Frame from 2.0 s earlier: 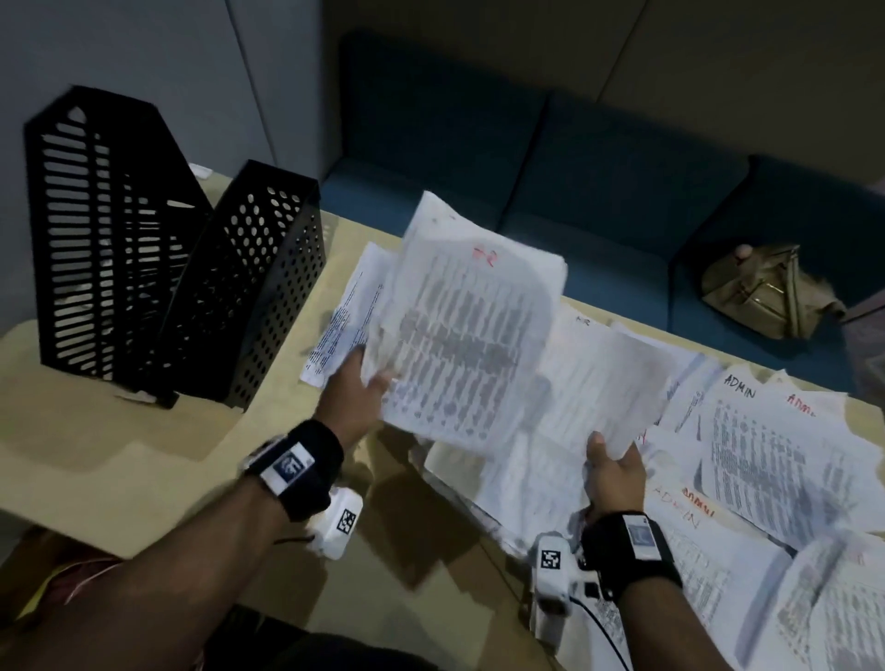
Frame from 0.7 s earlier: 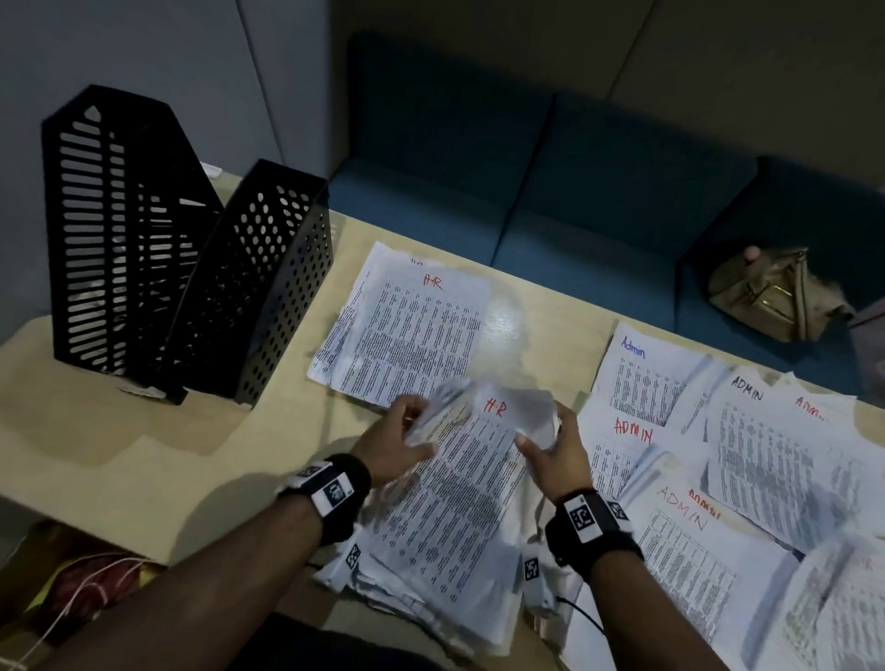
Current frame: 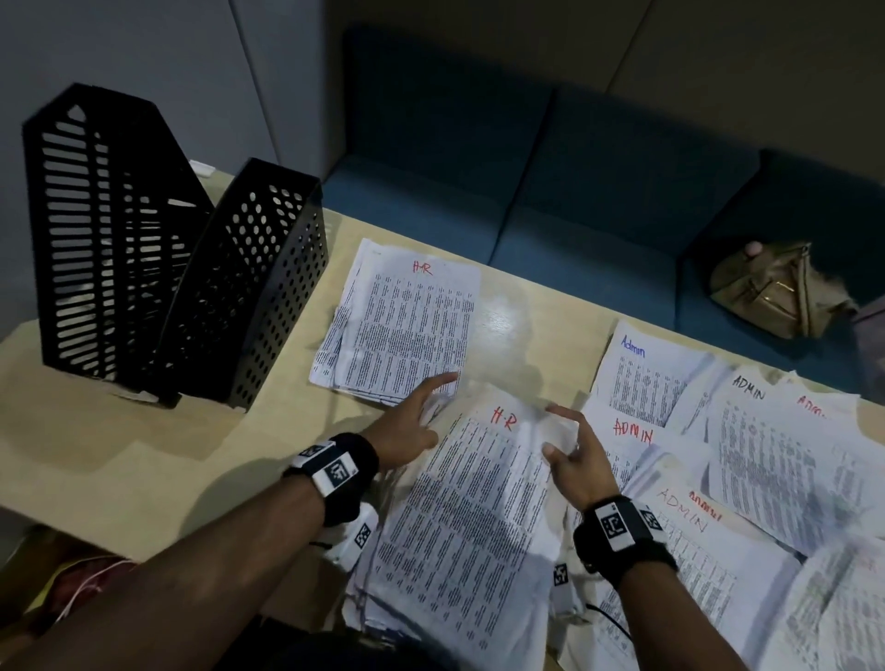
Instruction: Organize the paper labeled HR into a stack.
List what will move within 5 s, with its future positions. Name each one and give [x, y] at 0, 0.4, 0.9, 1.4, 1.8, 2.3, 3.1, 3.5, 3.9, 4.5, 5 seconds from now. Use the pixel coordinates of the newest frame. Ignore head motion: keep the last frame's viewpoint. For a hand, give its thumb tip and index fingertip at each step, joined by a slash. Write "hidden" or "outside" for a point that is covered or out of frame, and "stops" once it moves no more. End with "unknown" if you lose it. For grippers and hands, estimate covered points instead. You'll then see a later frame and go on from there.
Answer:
thick stack of HR papers: [467, 526] [450, 536] [443, 545] [496, 448] [533, 447] [509, 463] [452, 442] [425, 487] [423, 535] stops
thin stack of HR papers: [404, 325] [404, 325] [404, 325] [402, 326] [392, 342] [394, 286] hidden hidden hidden hidden hidden
left hand: [432, 438]/[459, 376] [432, 423]/[466, 406] [415, 437]/[420, 412] [373, 370]/[360, 346] [372, 391]/[316, 355] [345, 343]/[321, 325] [402, 469]/[379, 419] [389, 410]/[371, 364] [418, 430]/[420, 373] [412, 397]/[399, 400] [404, 390]/[398, 401]
right hand: [541, 445]/[545, 413] [522, 442]/[523, 415] [501, 429]/[522, 397] [548, 439]/[551, 434] [585, 440]/[598, 429] [558, 462]/[574, 445] [494, 442]/[507, 425] [476, 476]/[491, 443] [486, 429]/[484, 404] [512, 418]/[502, 416] [506, 420]/[499, 414]

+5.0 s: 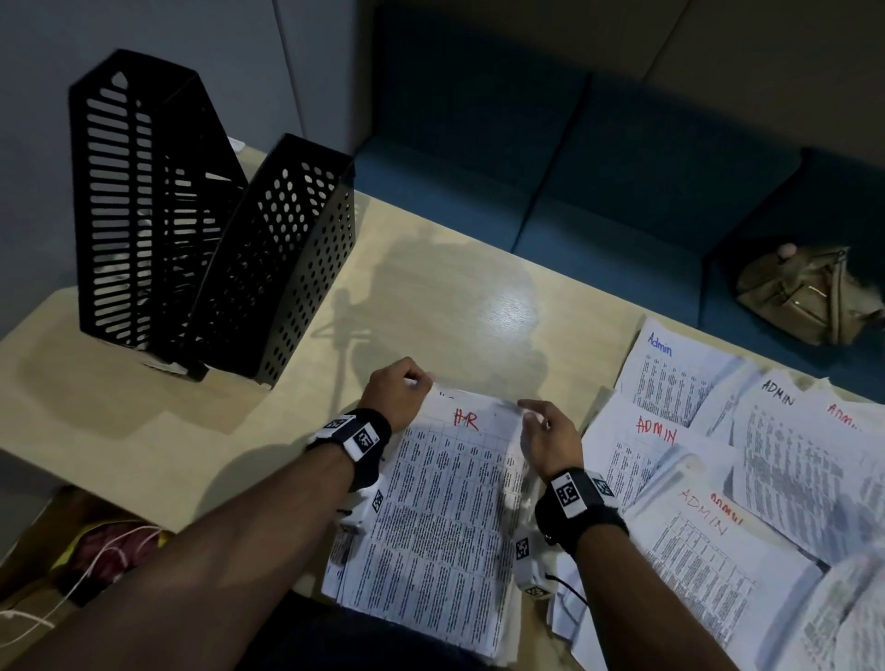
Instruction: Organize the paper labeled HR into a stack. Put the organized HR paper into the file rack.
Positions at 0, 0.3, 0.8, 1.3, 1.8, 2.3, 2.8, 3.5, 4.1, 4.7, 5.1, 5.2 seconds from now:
thick stack of HR papers: [436, 523] [440, 515] [497, 322] [493, 341] [463, 366] [338, 290] [153, 141] [201, 144] [191, 144] [268, 210] [275, 204] [287, 212]
left hand: [428, 375]/[422, 387] [437, 404]/[423, 387] [450, 275]/[429, 252] [437, 345]/[411, 322] [404, 359]/[398, 345] [255, 320]/[250, 311] [76, 259]/[32, 189] [144, 229]/[121, 173] [148, 233]/[107, 169] [232, 266]/[222, 232] [242, 249]/[270, 246] [260, 276]/[266, 261]
right hand: [529, 411]/[522, 405] [516, 422]/[536, 425] [583, 287]/[593, 282] [521, 353]/[531, 343] [503, 351]/[508, 350] [414, 351]/[426, 353] [296, 307]/[307, 244] [279, 264]/[292, 233] [292, 283]/[285, 255] [294, 290]/[288, 234] [292, 297]/[283, 252] [294, 293]/[292, 242]

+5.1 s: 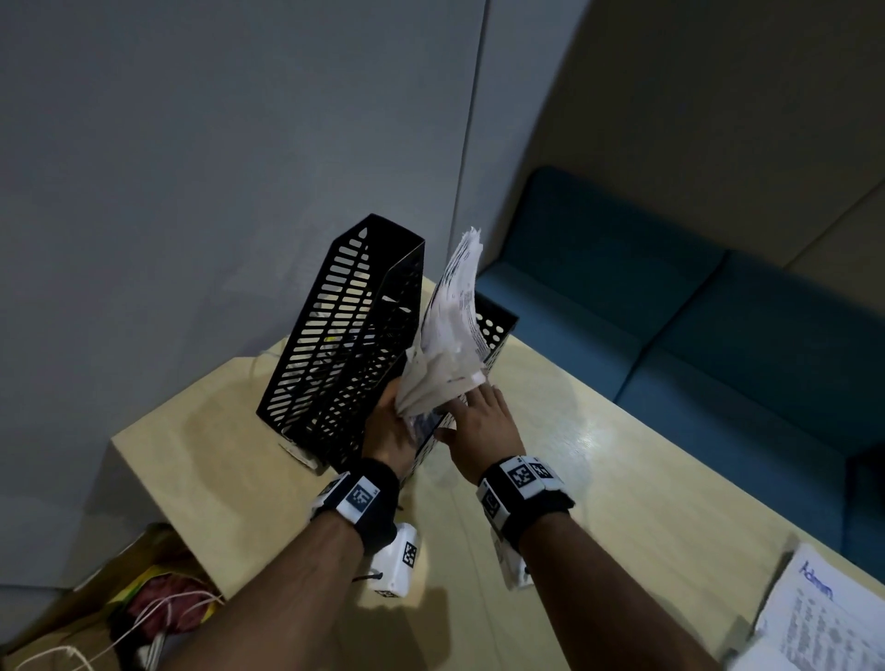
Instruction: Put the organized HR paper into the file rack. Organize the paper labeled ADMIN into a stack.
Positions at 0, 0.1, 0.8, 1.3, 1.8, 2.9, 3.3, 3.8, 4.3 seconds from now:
thick stack of HR papers: [445, 343] [450, 350] [467, 390] stops
left hand: [410, 379]/[431, 378] [413, 402]/[420, 388] [436, 459]/[427, 402] outside outside outside outside outside outside
right hand: [434, 428]/[437, 384] [439, 427]/[449, 378] outside/[634, 633] outside outside outside outside outside outside

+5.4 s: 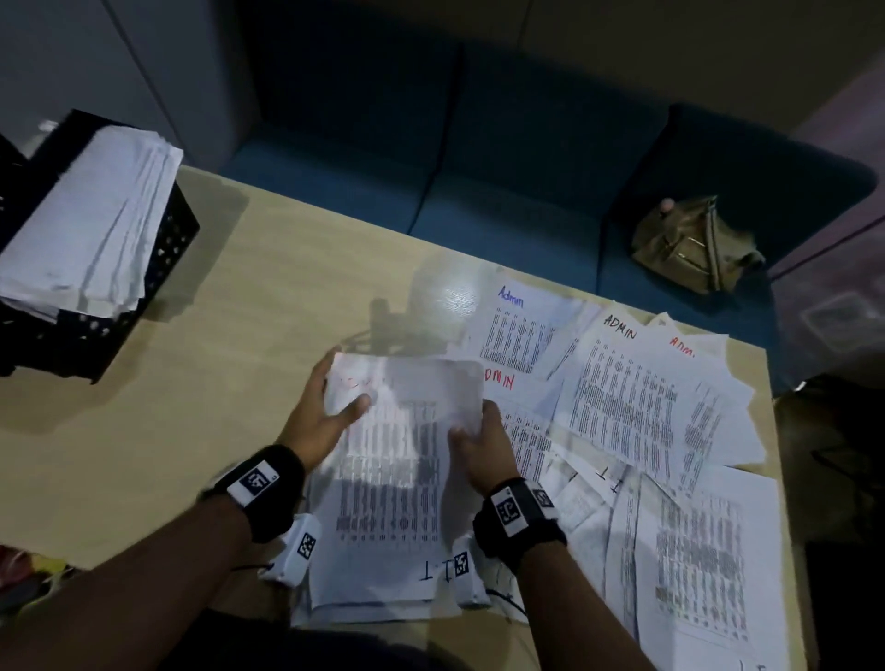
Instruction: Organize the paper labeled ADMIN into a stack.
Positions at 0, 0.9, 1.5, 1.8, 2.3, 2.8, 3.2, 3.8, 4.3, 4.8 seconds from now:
stack of ADMIN papers: [387, 487] [384, 523] [380, 523] [372, 508] [388, 485] [380, 474] [330, 466] [357, 491] [370, 509] [377, 512]
sheets with bold red ADMIN heading: [519, 422] [519, 422] [472, 403] [474, 391] [621, 420] [644, 380] [433, 436] hidden hidden hidden
sheet with black ADMIN heading: [625, 390] [625, 390] [625, 390] [625, 390] [610, 334] hidden hidden hidden hidden hidden
printed sheets with red ADMIN heading: hidden hidden hidden hidden hidden hidden [656, 398] [656, 398] [656, 398] [599, 388]
left hand: [371, 386]/[342, 345] [380, 436]/[386, 379] [355, 434]/[359, 402] [343, 424]/[347, 395] [360, 424]/[352, 406] [348, 408]/[341, 396] [333, 376]/[337, 377] [346, 416]/[342, 365] [348, 415]/[370, 381] [344, 425]/[351, 392]
right hand: [456, 428]/[472, 406] [451, 416]/[456, 410] [490, 450]/[534, 429] [514, 413]/[523, 405] [659, 416]/[671, 420] [684, 379]/[679, 387] [478, 416]/[491, 431] [396, 394]/[403, 375] [582, 424]/[603, 388] [541, 411]/[555, 399]

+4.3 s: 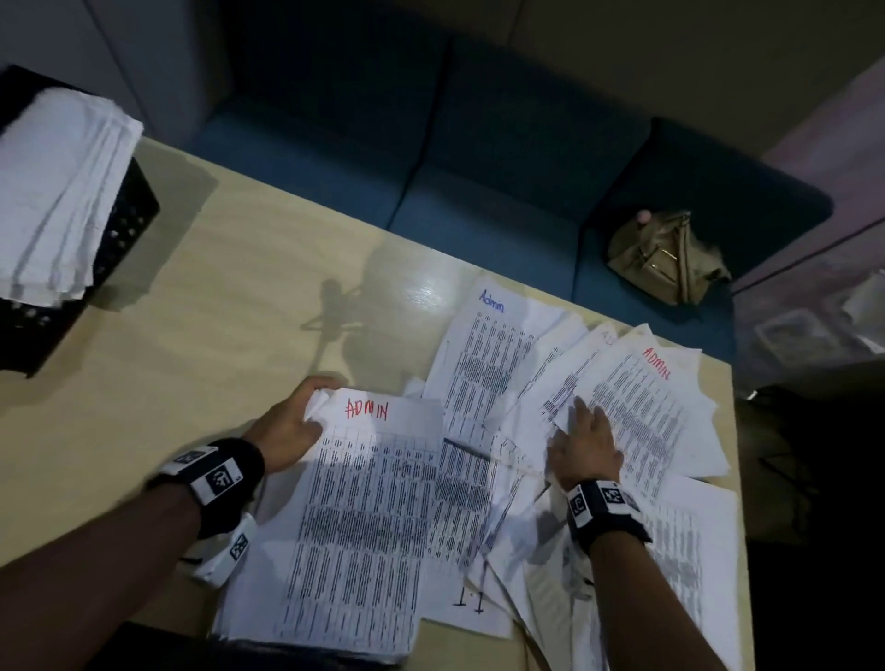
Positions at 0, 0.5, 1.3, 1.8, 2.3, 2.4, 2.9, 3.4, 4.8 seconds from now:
stack of ADMIN papers: [339, 523] [346, 524] [338, 508] [340, 514] [334, 508] [334, 506] [331, 513] [287, 483] [282, 486]
printed sheets with red ADMIN heading: [639, 408] [578, 402] [464, 441] [491, 425] [479, 427] [478, 430] [482, 414] [402, 418] hidden
sheets with large red ADMIN heading: hidden hidden hidden hidden hidden hidden hidden [540, 397] [500, 393]
left hand: [318, 421]/[344, 387] [314, 432]/[323, 396] [295, 429]/[303, 384] [302, 423]/[296, 412] [294, 427]/[291, 414] [294, 426]/[291, 412] [287, 427]/[293, 414] [265, 390]/[274, 382] [231, 408]/[256, 373]
right hand: [558, 435]/[579, 400] [519, 422]/[532, 409] [491, 452]/[528, 405] [549, 420]/[564, 409] [527, 429]/[561, 412] [526, 431]/[562, 410] [532, 407]/[543, 406] [449, 408]/[464, 405] [496, 425]/[568, 412]

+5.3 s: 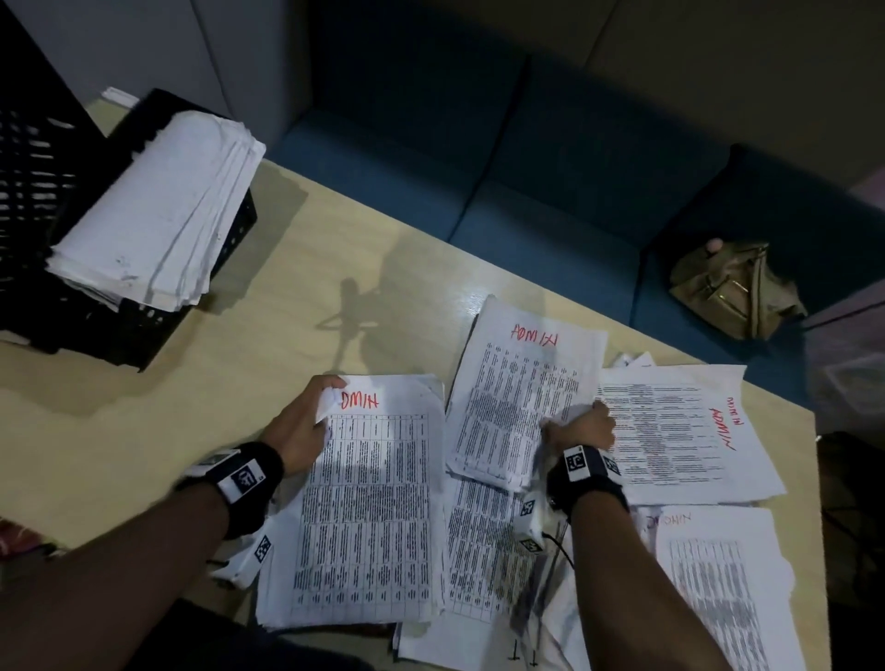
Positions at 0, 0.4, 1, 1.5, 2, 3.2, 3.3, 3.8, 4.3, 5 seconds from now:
stack of ADMIN papers: [359, 498] [359, 496] [424, 491] [423, 514] [420, 542] [455, 513] [475, 501] [509, 536] stops
sheets with large red ADMIN heading: [523, 394] [569, 328] hidden hidden hidden hidden hidden hidden hidden hidden
single sheet with red ADMIN heading: [684, 433] [684, 433] [684, 433] [684, 433] [684, 433] [707, 456] [743, 473] [726, 597] [713, 590] [751, 556]
left hand: [315, 422]/[343, 388] [318, 418]/[330, 386] [408, 411]/[395, 375] [409, 431]/[425, 379] [432, 440]/[437, 388] [436, 417]/[433, 385] [458, 407]/[458, 379] [501, 445]/[493, 408] [481, 465]/[485, 434] [486, 456]/[483, 438]
right hand: [543, 423]/[591, 411] [611, 355]/[621, 354] [479, 472]/[497, 460] [474, 445]/[511, 401] [502, 458]/[519, 424] [816, 535]/[788, 495] [843, 589]/[821, 552] outside/[831, 654] [746, 603]/[809, 590] [773, 562]/[777, 555]

